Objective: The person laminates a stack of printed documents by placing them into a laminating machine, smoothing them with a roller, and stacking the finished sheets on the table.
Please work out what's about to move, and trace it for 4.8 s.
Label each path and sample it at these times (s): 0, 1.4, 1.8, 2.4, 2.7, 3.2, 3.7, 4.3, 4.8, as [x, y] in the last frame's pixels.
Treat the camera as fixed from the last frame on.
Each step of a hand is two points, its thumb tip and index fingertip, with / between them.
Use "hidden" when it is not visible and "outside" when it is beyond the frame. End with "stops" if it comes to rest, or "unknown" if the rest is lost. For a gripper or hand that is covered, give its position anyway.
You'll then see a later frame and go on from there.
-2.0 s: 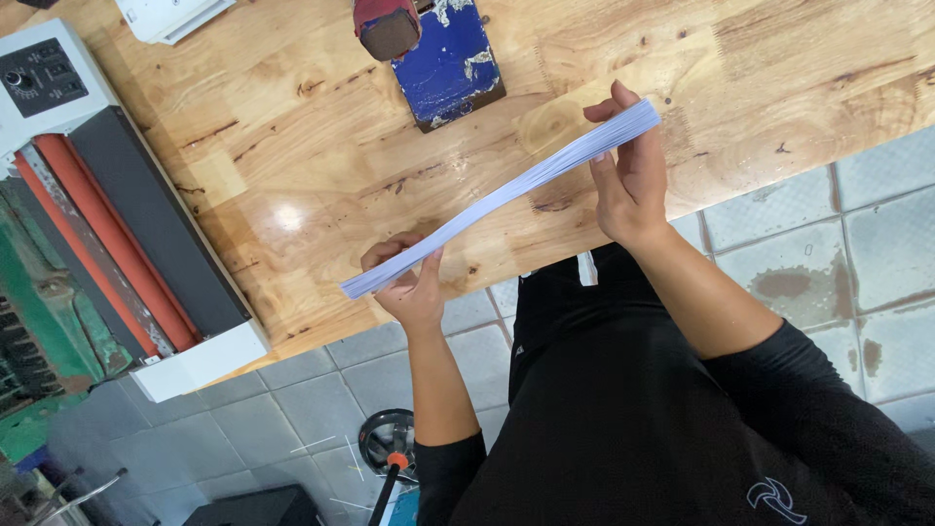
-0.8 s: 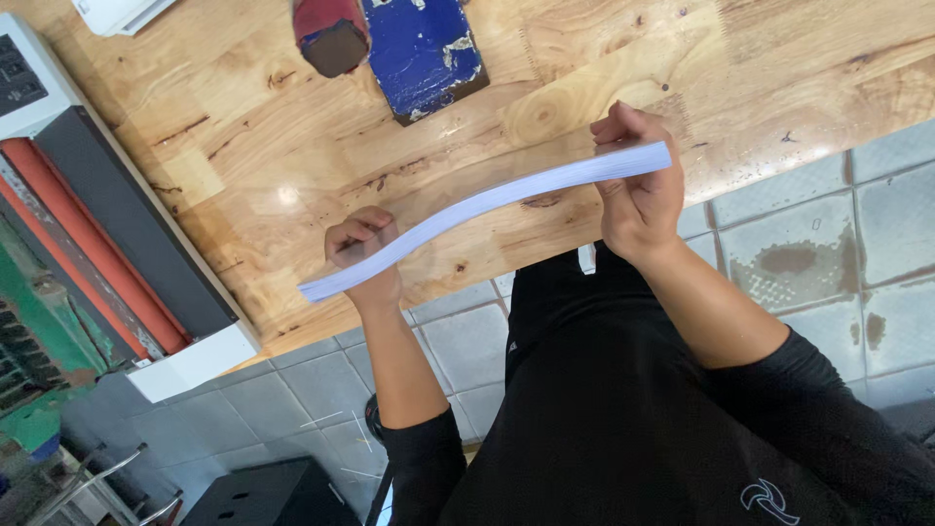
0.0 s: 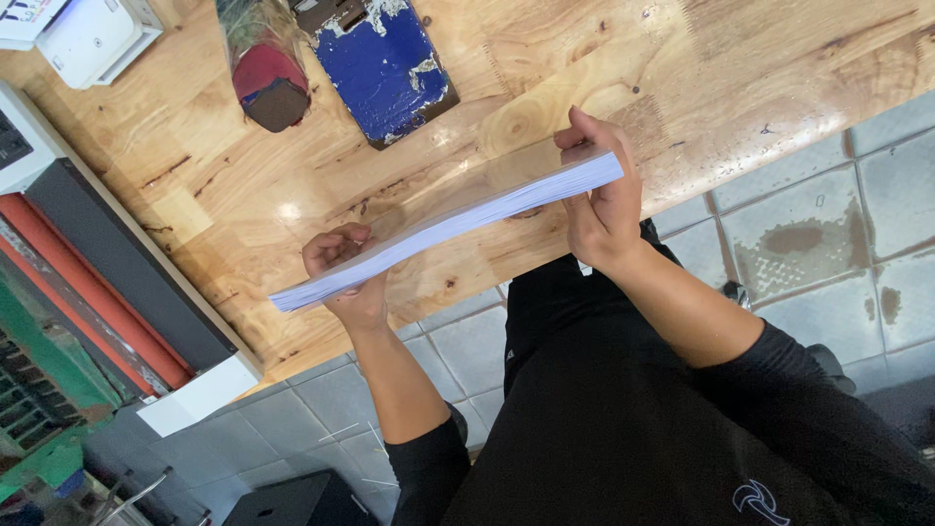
stack of printed pages with clear cover: [447, 228] [447, 226] [446, 225] [445, 224] [444, 225] [445, 227] [444, 224] [475, 199] [382, 223]
left hand: [380, 247]/[340, 242] [380, 242]/[349, 249] [377, 242]/[348, 249] [379, 241]/[348, 247] [379, 241]/[348, 247] [378, 240]/[348, 248] [379, 238]/[351, 245] [374, 223]/[370, 220] [321, 281]/[243, 259]
right hand: [565, 168]/[583, 111] [571, 158]/[589, 105] [570, 158]/[595, 103] [574, 157]/[599, 100] [574, 156]/[589, 106] [571, 160]/[590, 102] [568, 162]/[583, 103] [510, 276]/[467, 191] [466, 190]/[458, 170]

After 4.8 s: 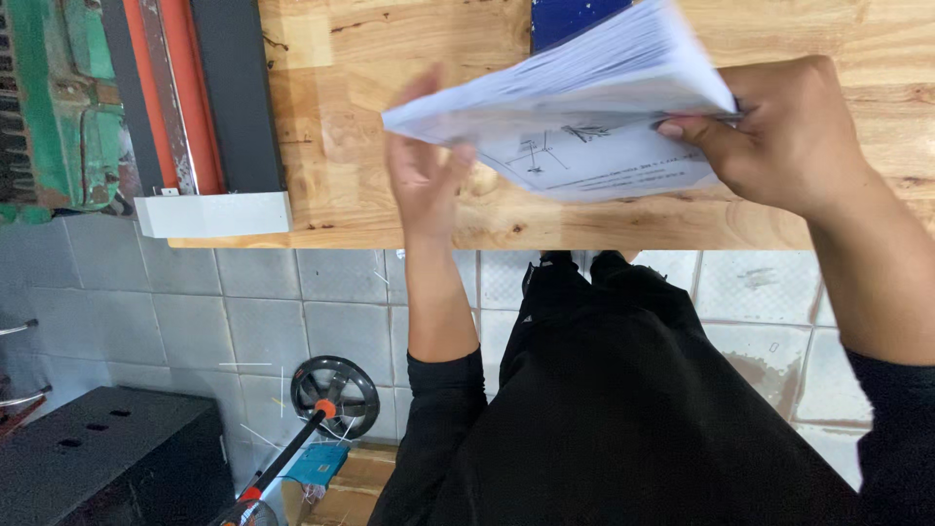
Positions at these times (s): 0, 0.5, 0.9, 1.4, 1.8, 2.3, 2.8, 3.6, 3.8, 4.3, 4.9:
stack of printed pages with clear cover: [577, 120] [640, 124] [642, 122] [640, 128] [660, 146] [563, 142] [557, 146] [555, 157] [554, 157] [565, 123] [582, 46]
left hand: [489, 146]/[433, 94] [554, 169]/[534, 146] [557, 166]/[524, 130] [627, 142]/[659, 94] [502, 165]/[488, 138] [469, 171]/[447, 158] [479, 174]/[445, 143] [476, 176]/[451, 159] [475, 176]/[451, 160] [473, 159]/[454, 136] [503, 71]/[494, 52]
right hand: [662, 124]/[661, 107] [655, 155]/[668, 140] [636, 150]/[659, 123] [635, 142]/[644, 119] [781, 192]/[832, 74] [664, 150]/[674, 126] [665, 145]/[723, 94] [674, 145]/[719, 97] [673, 146]/[712, 95] [696, 123]/[700, 104] [685, 51]/[682, 33]

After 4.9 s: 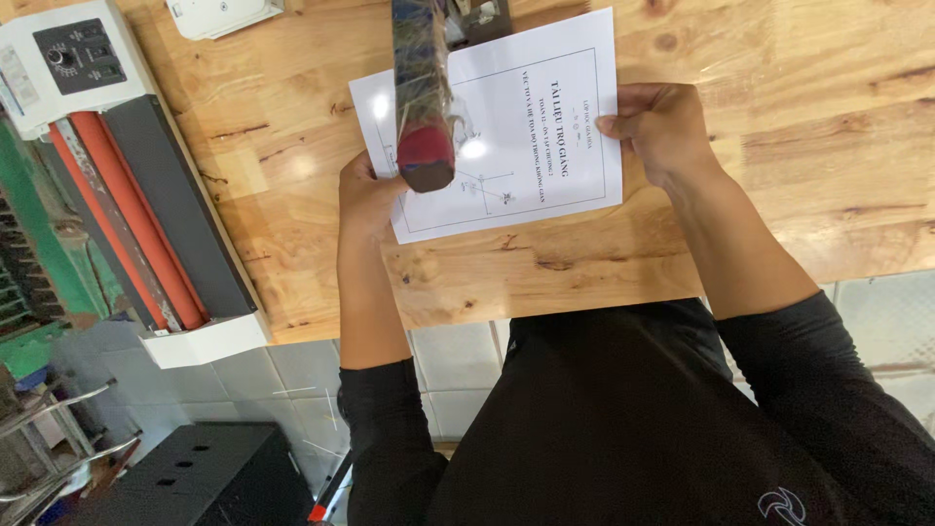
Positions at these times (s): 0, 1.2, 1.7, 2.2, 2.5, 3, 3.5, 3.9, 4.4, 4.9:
stack of printed pages with clear cover: [494, 129] [519, 115] [521, 106] [524, 102] [531, 98] [543, 81] [540, 88] [511, 125] [457, 151] [449, 152]
blue heavy-duty stapler with red-tipped lever: [421, 80] [421, 80] [421, 80] [419, 31] [418, 34] [439, 23] [415, 110] stops
left hand: [420, 168]/[409, 146] [424, 153]/[385, 133] [349, 111]/[316, 85] [472, 65]/outside [458, 81]/outside [464, 72]/[398, 12] [353, 70]/[346, 63] [409, 149]/[389, 142] [376, 176]/[363, 152] [376, 173]/[373, 155]
right hand: [601, 120]/[597, 95] [632, 94]/[624, 75] [633, 89]/[626, 71] [637, 82]/[629, 64] [640, 79]/[632, 62] [653, 71]/[646, 49] [655, 80]/[649, 57] [624, 120]/[616, 100] [572, 127]/[578, 113] [550, 141]/[566, 90]

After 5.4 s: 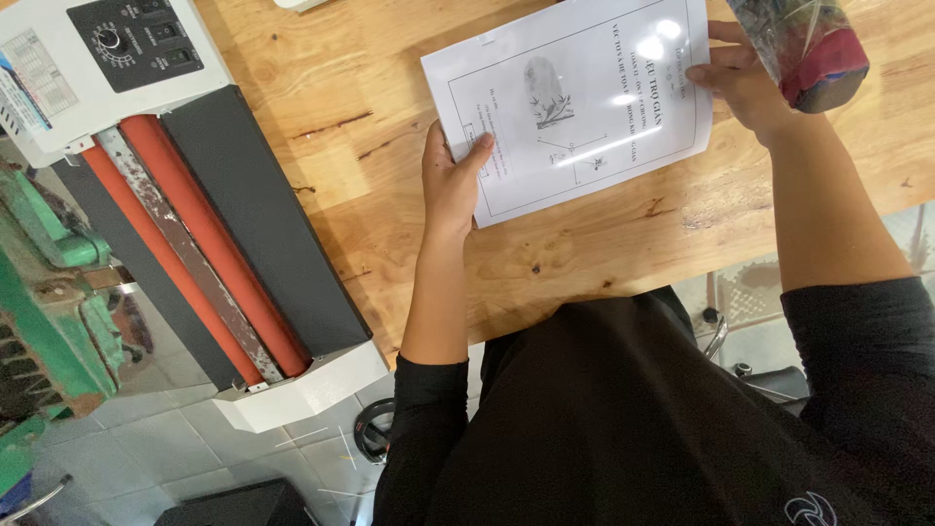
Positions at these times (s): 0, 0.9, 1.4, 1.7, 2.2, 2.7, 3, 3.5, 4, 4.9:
stack of printed pages with clear cover: [573, 107] [574, 111] [569, 105] [569, 106] [569, 105] [566, 106] [562, 108] [557, 119] [567, 107] [870, 123]
blue heavy-duty stapler with red-tipped lever: [796, 29] [808, 44] [797, 104] [794, 105] [731, 40] [718, 42] [706, 48] [644, 4] [815, 41] [815, 41]
left hand: [488, 136]/[470, 113] [487, 133]/[470, 111] [485, 134]/[470, 111] [486, 132]/[471, 110] [485, 132]/[470, 110] [482, 133]/[467, 111] [482, 134]/[466, 111] [488, 146]/[467, 122] [489, 139]/[461, 112] [736, 178]/[765, 176]
right hand: [691, 77]/[699, 32] [772, 36]/[760, 18] [708, 13]/[744, 39] [729, 20]/[757, 49] [737, 52]/[751, 62] [749, 64]/[753, 54] [727, 71]/[728, 47] [670, 74]/outside [672, 50]/[698, 0] outside

